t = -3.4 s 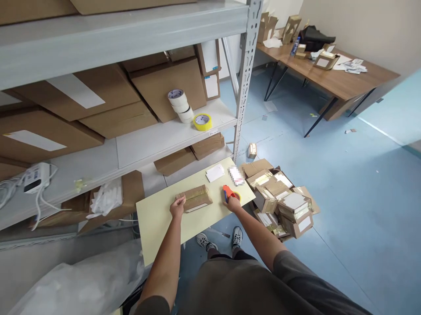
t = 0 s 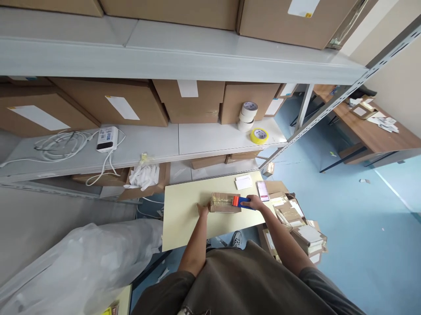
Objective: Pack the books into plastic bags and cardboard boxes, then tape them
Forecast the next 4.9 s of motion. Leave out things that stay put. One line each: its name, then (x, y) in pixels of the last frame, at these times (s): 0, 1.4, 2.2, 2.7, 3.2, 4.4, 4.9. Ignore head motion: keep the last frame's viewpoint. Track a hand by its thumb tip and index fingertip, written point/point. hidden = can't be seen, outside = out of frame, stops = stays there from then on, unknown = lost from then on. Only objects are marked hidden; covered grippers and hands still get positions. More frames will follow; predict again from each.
small cardboard box: (224, 203) (218, 200) (229, 202) (226, 200) (214, 203) (215, 198) (218, 200)
orange and blue tape dispenser: (241, 202) (236, 199) (240, 200) (248, 201) (215, 200) hidden (224, 195)
left hand: (209, 199)/(208, 201) (209, 196)/(206, 198) (226, 194)/(222, 192) (218, 193)/(217, 192) (205, 196)/(203, 195) (203, 192)/(202, 192) (212, 191)/(208, 187)
right hand: (241, 203)/(246, 204) (234, 199)/(243, 200) (240, 199)/(248, 199) (246, 200)/(254, 201) (213, 202)/(221, 197) unknown

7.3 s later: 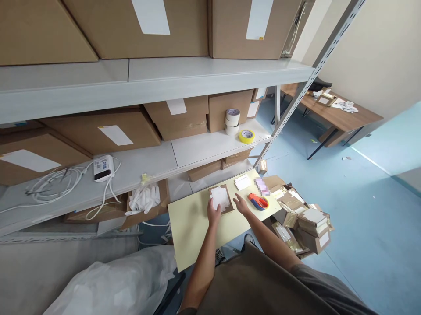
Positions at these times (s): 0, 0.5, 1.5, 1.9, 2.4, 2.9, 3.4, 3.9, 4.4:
white shipping label: hidden (245, 178) (246, 179) (253, 177) (260, 175) (240, 181) (232, 174) (235, 174) (253, 176)
left hand: (220, 203)/(214, 196) (237, 180)/(237, 177) (243, 181)/(243, 180) (249, 177)/(246, 178) (254, 175)/(251, 172) (244, 185)/(240, 187) (239, 179)/(233, 179) (243, 178)/(238, 179) (254, 179)/(252, 179)
right hand: (233, 198)/(233, 194) (252, 182)/(252, 176) (248, 178)/(247, 179) (260, 171)/(262, 175) (270, 170)/(268, 171) (247, 175)/(243, 170) (247, 184)/(246, 187) (250, 181)/(249, 185) (254, 177)/(252, 182)

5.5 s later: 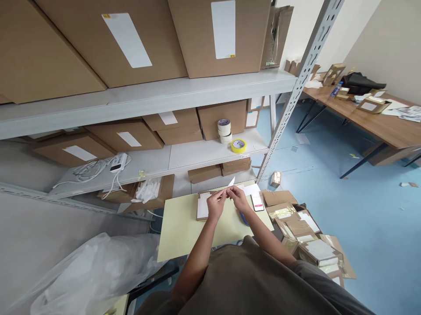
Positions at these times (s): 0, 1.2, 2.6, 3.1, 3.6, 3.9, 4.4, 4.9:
white shipping label: (230, 186) (228, 189) (113, 221) (158, 201) (199, 205) (202, 206) (208, 206) (209, 207)
left hand: (227, 192)/(227, 189) (224, 192)/(226, 195) (109, 226)/(118, 227) (161, 209)/(162, 210) (195, 210)/(194, 208) (199, 210)/(196, 211) (204, 213)/(203, 213) (208, 211)/(209, 203)

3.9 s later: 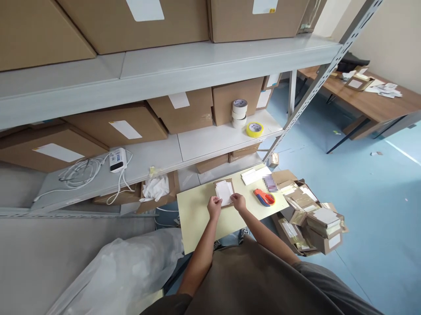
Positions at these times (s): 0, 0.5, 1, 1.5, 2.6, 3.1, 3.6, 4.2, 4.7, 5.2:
small cardboard box: (225, 192) (225, 192) (225, 193) (219, 192) (276, 195) (337, 242) (325, 250) (328, 281) stops
white shipping label: (224, 194) (227, 194) (227, 194) (216, 194) hidden hidden hidden hidden hidden hidden
left hand: (222, 199)/(218, 199) (224, 201)/(224, 201) (227, 198)/(226, 190) (220, 198)/(214, 192) (280, 212)/(278, 194) (385, 286)/(381, 262) (398, 296)/(391, 271) (362, 257)/(357, 243) unknown
right hand: (230, 196)/(231, 199) (235, 199)/(234, 196) (235, 203)/(232, 197) (226, 200)/(223, 197) (289, 220)/(289, 214) (395, 304)/(394, 297) outside/(398, 312) (394, 274)/(393, 266) (312, 210)/(309, 202) (265, 188)/(264, 180)

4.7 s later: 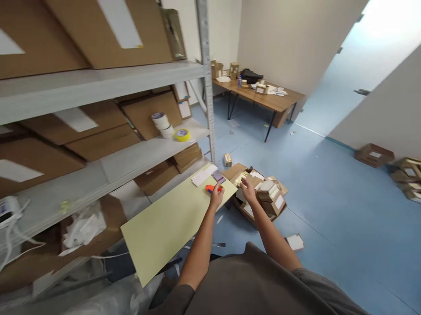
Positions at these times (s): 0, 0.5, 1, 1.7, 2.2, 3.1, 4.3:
orange and blue tape dispenser: (212, 188) (212, 188) (212, 190) (216, 191) (191, 177) (165, 174) (156, 152)
right hand: (240, 182)/(240, 178) (201, 180)/(201, 174) (213, 186)/(212, 181) (217, 197)/(216, 192) (192, 183)/(191, 177) (163, 179)/(167, 176) (158, 154)/(154, 149)

